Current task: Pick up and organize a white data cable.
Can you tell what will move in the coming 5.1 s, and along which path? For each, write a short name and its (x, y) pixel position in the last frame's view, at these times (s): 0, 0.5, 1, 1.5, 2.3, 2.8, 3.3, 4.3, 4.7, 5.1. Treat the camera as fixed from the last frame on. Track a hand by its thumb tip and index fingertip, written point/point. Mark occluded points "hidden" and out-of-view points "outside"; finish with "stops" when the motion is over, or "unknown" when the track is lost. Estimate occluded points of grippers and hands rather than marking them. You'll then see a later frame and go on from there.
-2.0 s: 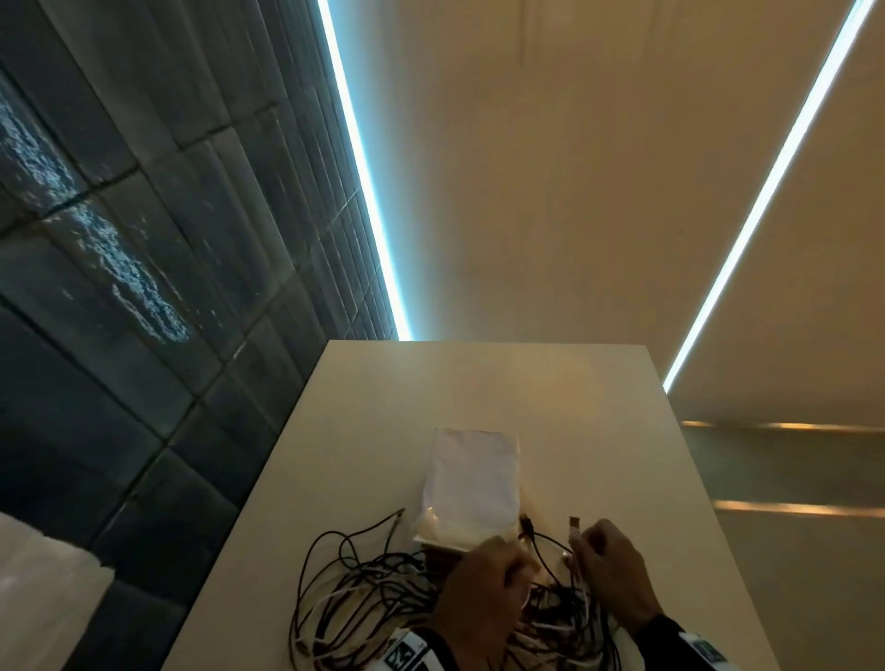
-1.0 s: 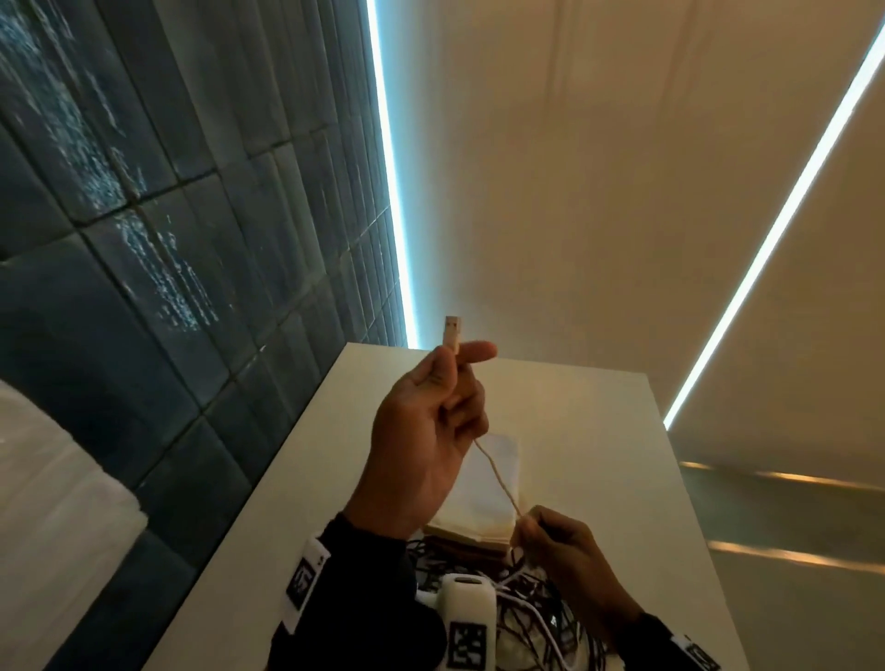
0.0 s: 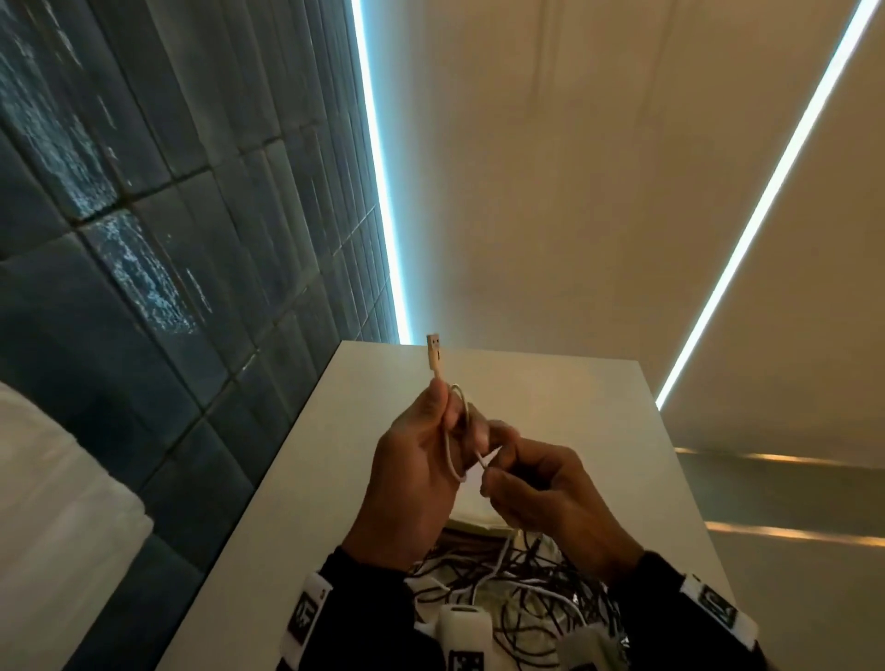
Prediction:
white USB data cable: (456, 463) (438, 451) (475, 412) (461, 464) (449, 455) (462, 438) (457, 448) (443, 446) (461, 438) (470, 461)
left hand: (440, 383)/(461, 427) (354, 306)/(378, 352) (455, 397)/(473, 429) (402, 346)/(414, 384) (447, 408)/(468, 436) (411, 348)/(426, 386) (409, 398)/(422, 424) (389, 362)/(400, 391) (425, 413)/(436, 433) (449, 402)/(464, 426)
right hand: (487, 476)/(493, 497) (513, 515)/(518, 548) (507, 441)/(507, 453) (514, 512)/(520, 546) (499, 438)/(503, 448) (515, 520)/(516, 553) (510, 472)/(513, 486) (506, 526)/(509, 557) (512, 463)/(508, 474) (498, 483)/(495, 490)

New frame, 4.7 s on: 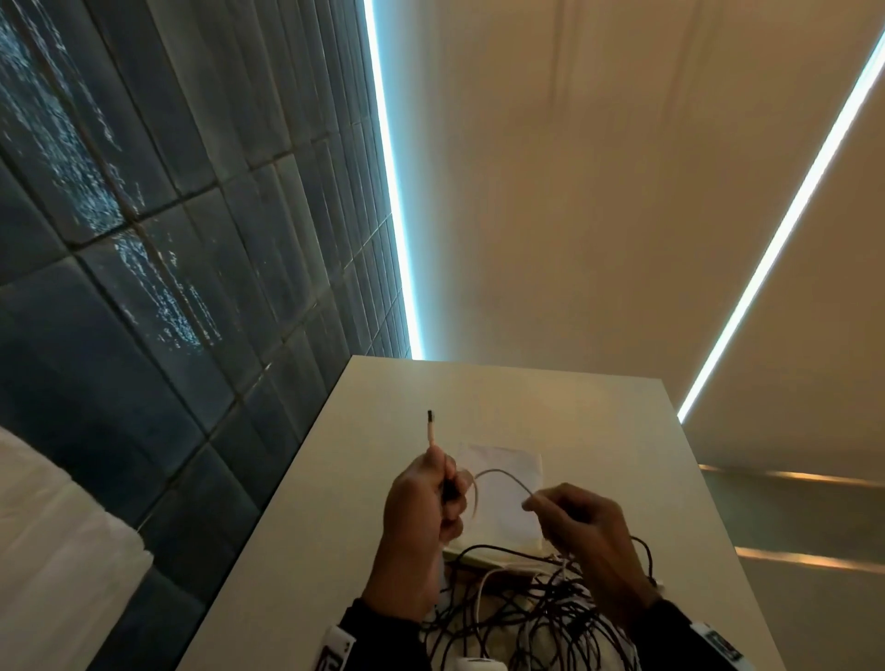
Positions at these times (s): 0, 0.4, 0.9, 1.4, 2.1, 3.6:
white USB data cable: (477, 477) (487, 507) (478, 493) (470, 510) (496, 498) (460, 475)
left hand: (438, 450)/(450, 474) (464, 440)/(481, 469) (430, 411)/(439, 458) (470, 471)/(484, 495) (465, 416)/(470, 461) (401, 409)/(419, 451)
right hand: (533, 505)/(528, 517) (518, 532)/(515, 539) (545, 564)/(546, 598) (520, 503)/(523, 525) (532, 561)/(533, 598) (539, 539)/(540, 558)

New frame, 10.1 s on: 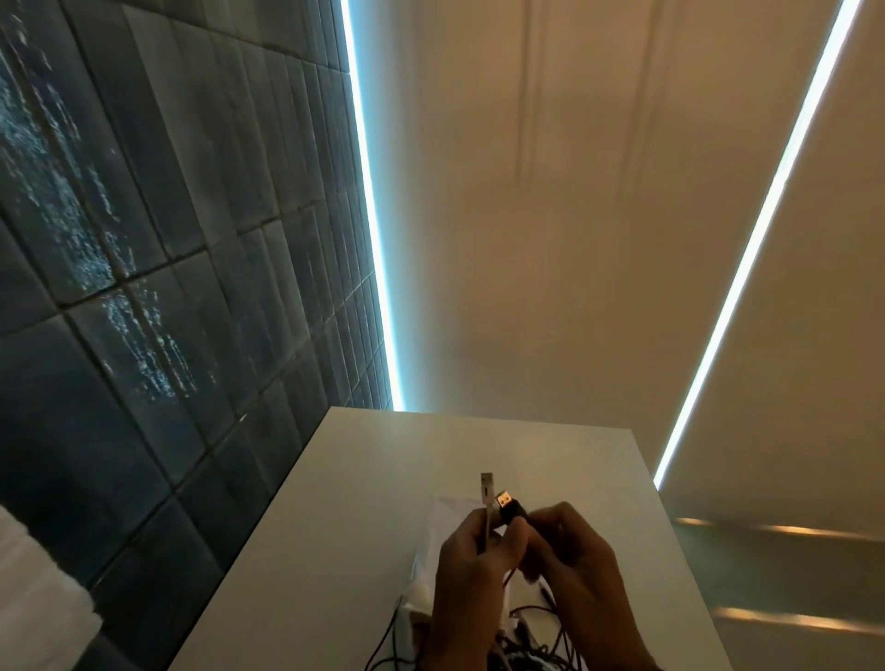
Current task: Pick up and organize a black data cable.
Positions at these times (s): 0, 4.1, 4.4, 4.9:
white USB data cable: (487, 505) (391, 574) (388, 481) (422, 563)
black data cable: (514, 515) (420, 548) (449, 507) (436, 512)
left hand: (521, 518)/(532, 516) (362, 476)/(379, 504) (401, 481)/(421, 513) (384, 465)/(404, 492)
right hand: (515, 538)/(515, 543) (483, 577)/(499, 594) (453, 534)/(474, 538) (461, 564)/(473, 595)

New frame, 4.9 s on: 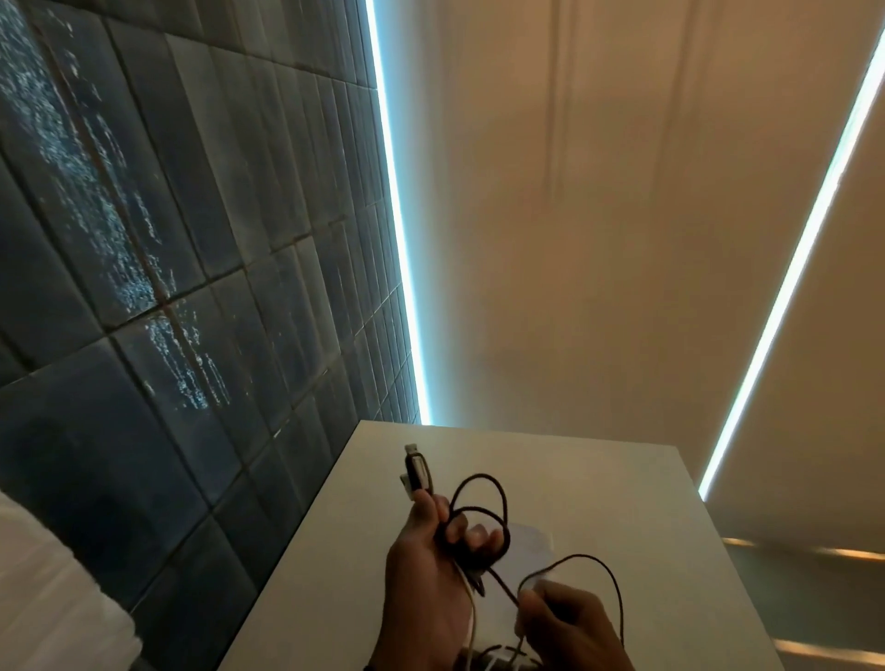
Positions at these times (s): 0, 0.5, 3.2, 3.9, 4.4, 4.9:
white USB data cable: (470, 602) (430, 594) hidden hidden hidden hidden
black data cable: (484, 546) (446, 560) hidden hidden hidden hidden
left hand: (425, 492)/(448, 522) (396, 481)/(417, 509) unknown
right hand: (509, 602)/(524, 636) (541, 602)/(545, 629) unknown

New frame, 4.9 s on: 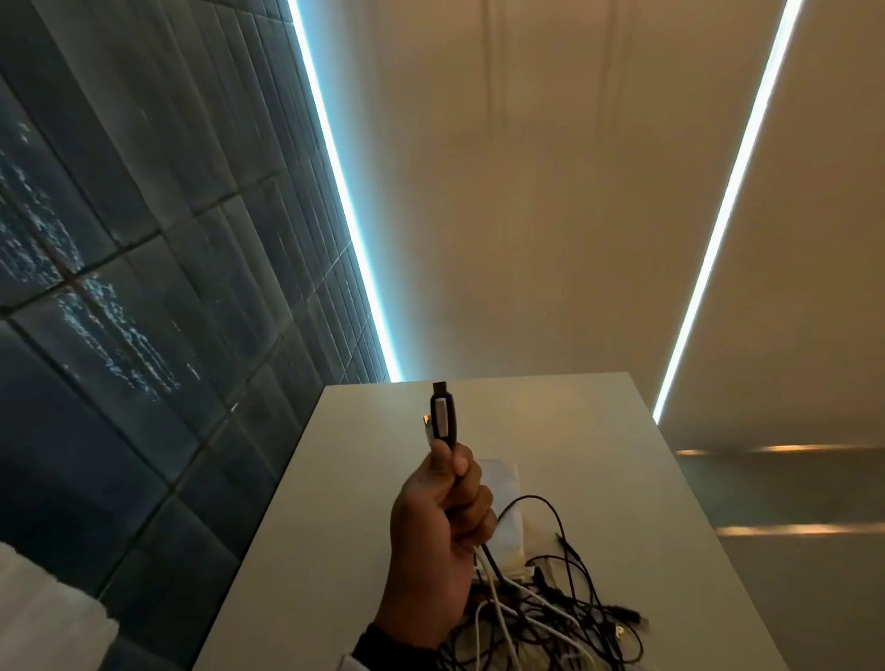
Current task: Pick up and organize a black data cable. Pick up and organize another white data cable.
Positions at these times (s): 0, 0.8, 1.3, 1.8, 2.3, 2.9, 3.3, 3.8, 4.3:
white USB data cable: hidden hidden (474, 471) (418, 450) (419, 546) (412, 581) (436, 529) (393, 552) (432, 526)
black data cable: hidden hidden (491, 462) (445, 442) (428, 537) (425, 564) (445, 528) (402, 536) (406, 430)
thin white data cable: hidden hidden (504, 495) (479, 506) (467, 531) (471, 496) (455, 491) (449, 529) (446, 492)

